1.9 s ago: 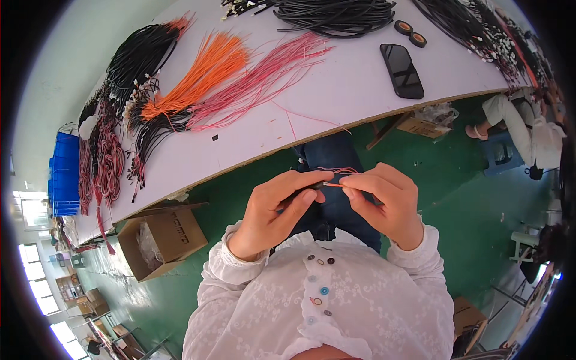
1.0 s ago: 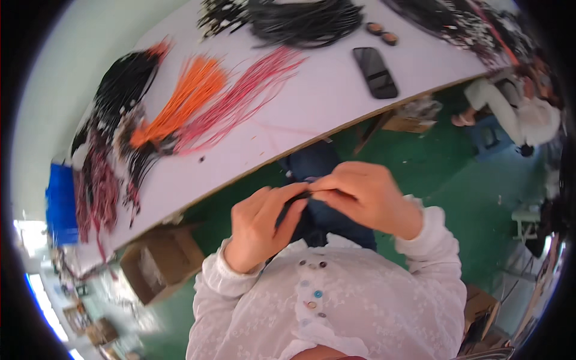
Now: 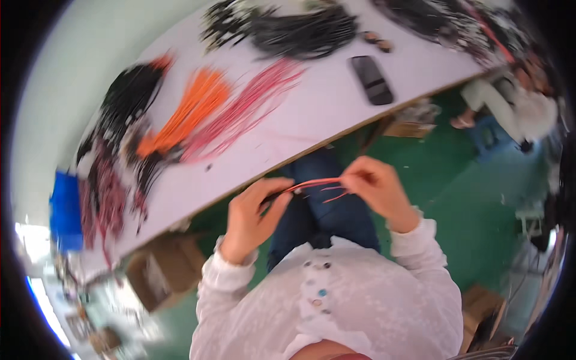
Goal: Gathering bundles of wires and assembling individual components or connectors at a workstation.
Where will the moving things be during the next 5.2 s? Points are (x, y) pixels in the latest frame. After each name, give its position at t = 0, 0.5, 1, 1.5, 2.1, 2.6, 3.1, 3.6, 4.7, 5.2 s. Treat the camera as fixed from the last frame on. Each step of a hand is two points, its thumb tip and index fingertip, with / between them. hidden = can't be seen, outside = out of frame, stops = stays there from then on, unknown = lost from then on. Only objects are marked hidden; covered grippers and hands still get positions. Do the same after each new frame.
black cable sleeve: (269, 199) (296, 199) (247, 201) hidden hidden hidden hidden (299, 186) (309, 171) (305, 188)
bunch of orange and pink wires: (317, 182) (326, 193) (340, 186) (313, 195) (316, 180) (316, 187) (318, 178) (317, 182) (328, 165) (337, 176)
left hand: (284, 204)/(284, 189) (296, 205)/(304, 185) (315, 199)/(317, 188) (298, 196)/(300, 190) (291, 198)/(292, 189) (292, 196)/(295, 187) (300, 187)/(298, 180) (300, 193)/(300, 183) (300, 180)/(303, 168) (297, 197)/(299, 185)
right hand: (343, 185)/(344, 186) (356, 189)/(359, 190) (329, 194)/(329, 188) (324, 192)/(324, 187) (338, 187)/(337, 183) (341, 185)/(335, 181) (331, 182)/(328, 180) (334, 180)/(334, 177) (328, 173)/(324, 163) (327, 184)/(322, 175)

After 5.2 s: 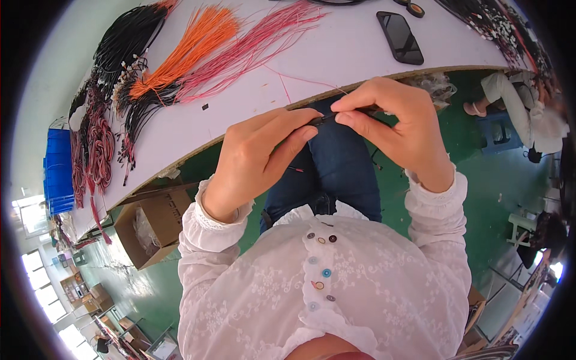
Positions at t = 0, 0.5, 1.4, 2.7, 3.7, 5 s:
black cable sleeve: (319, 121) (234, 183) (268, 232) (248, 152) (67, 37) hidden
bunch of orange and pink wires: (360, 111) (216, 88) (348, 194) (315, 83) hidden hidden
left hand: (307, 132)/(312, 116) (152, 155)/(164, 134) (197, 222)/(182, 218) (177, 191)/(179, 181) (58, 61)/(58, 48) (139, 100)/(139, 90)
right hand: (347, 118)/(343, 106) (333, 176)/(325, 177) (357, 178)/(344, 179) (375, 70)/(360, 65) (367, 36)/(353, 36) (329, 105)/(316, 114)

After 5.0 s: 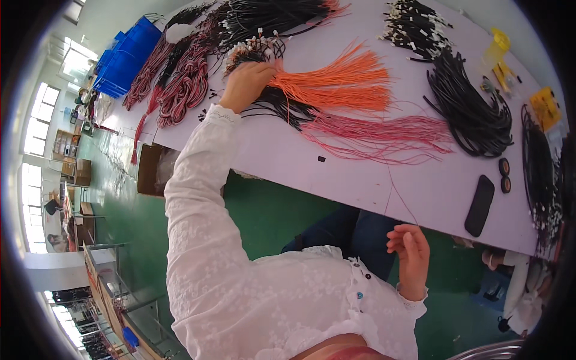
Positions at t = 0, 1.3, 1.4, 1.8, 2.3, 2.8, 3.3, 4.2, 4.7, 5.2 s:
orange wire with white connector: hidden (330, 236) (340, 229) (328, 238) (317, 238) (355, 216) (396, 223) (414, 220) (408, 217) (426, 216)
pink and black wire: hidden hidden hidden (296, 124) (325, 196) (341, 225) (384, 226) (407, 219) (404, 218) (418, 227)
left hand: (267, 79)/(274, 72) (246, 165)/(246, 158) (247, 138)/(247, 131) (259, 128)/(260, 126) (273, 186)/(276, 181) (265, 239)/(267, 237) (337, 213)/(346, 204) (411, 205)/(417, 202) (406, 208)/(411, 205) (423, 211)/(431, 204)
right hand: (409, 230)/(396, 227) (373, 199)/(359, 204) (372, 203)/(356, 205) (365, 208)/(350, 211) (340, 211)/(329, 215) (423, 199)/(416, 196) (429, 208)/(415, 213) (419, 220)/(408, 219) (409, 224)/(404, 220) (427, 220)/(424, 215)

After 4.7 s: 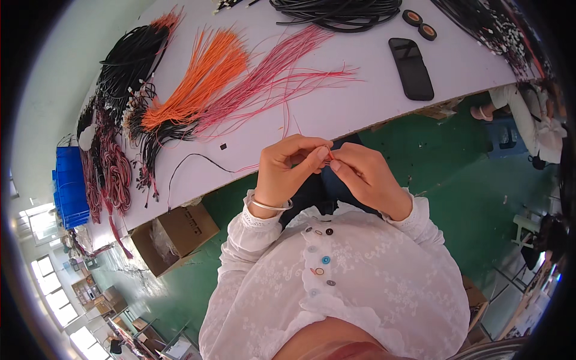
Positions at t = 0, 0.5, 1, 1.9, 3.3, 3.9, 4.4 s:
orange wire with white connector: (330, 157) (348, 141) (372, 119) (373, 148) (324, 193) (324, 198) (320, 192)
pink and black wire: (327, 160) (349, 158) (372, 140) (380, 143) (320, 182) (324, 179) (319, 179)
black cable sleeve: hidden hidden hidden (366, 133) (305, 200) (307, 201) (308, 196)
left hand: (320, 150)/(325, 143) (338, 140)/(343, 126) (361, 119)/(371, 105) (327, 148)/(334, 135) (309, 208)/(314, 191) (307, 208)/(313, 194) (304, 202)/(309, 191)
right hand: (336, 162)/(331, 161) (355, 143)/(350, 141) (374, 123)/(373, 121) (421, 101)/(414, 107) (338, 192)/(335, 187) (339, 197)/(332, 193) (335, 192)/(330, 190)

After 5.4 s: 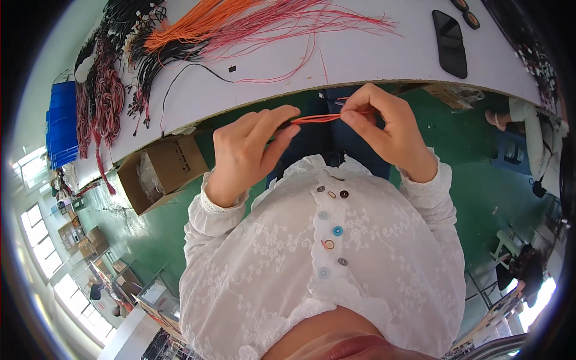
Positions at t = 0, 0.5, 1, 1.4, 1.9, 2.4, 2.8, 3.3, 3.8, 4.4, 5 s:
orange wire with white connector: (317, 118) (311, 113) (320, 121) (313, 116) (309, 110) (314, 112) (313, 106) (322, 111) (321, 109) (346, 102) (333, 116)
pink and black wire: (319, 121) (313, 114) (320, 122) (313, 116) (309, 113) (314, 113) (313, 108) (322, 112) (321, 110) hidden hidden
black cable sleeve: (284, 124) (288, 123) (299, 127) (292, 119) (291, 117) (290, 115) (291, 115) (304, 116) (298, 108) (316, 106) (327, 124)
left hand: (293, 125)/(292, 115) (292, 128)/(292, 114) (287, 130)/(298, 115) (298, 122)/(298, 114) (294, 119)/(292, 109) (287, 116)/(288, 109) (293, 118)/(293, 107) (301, 119)/(307, 106) (306, 114)/(308, 102) (308, 115)/(307, 110) (315, 126)/(315, 120)
right hand: (347, 117)/(351, 114) (336, 122)/(341, 118) (340, 119)/(345, 113) (326, 117)/(324, 109) (332, 115)/(331, 109) (337, 114)/(338, 106) (337, 110)/(335, 103) (337, 113)/(336, 107) (347, 106)/(344, 101) (338, 105)/(336, 100) (341, 114)/(337, 104)

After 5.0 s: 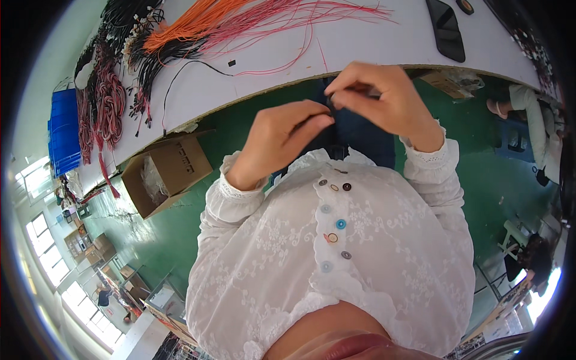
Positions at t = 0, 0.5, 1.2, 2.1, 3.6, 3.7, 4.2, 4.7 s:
orange wire with white connector: (333, 101) (175, 113) (261, 141) (280, 116) hidden hidden hidden hidden
black cable sleeve: (328, 110) (249, 175) (328, 181) (344, 174) outside outside hidden hidden
left hand: (315, 112)/(316, 107) (174, 159)/(194, 155) (301, 168)/(281, 153) (322, 180)/(306, 176) unknown
right hand: (341, 98)/(336, 89) (337, 121)/(329, 118) (338, 134)/(323, 136) (456, 147)/(456, 162) outside outside (378, 38)/(364, 40) (251, 93)/(238, 107)

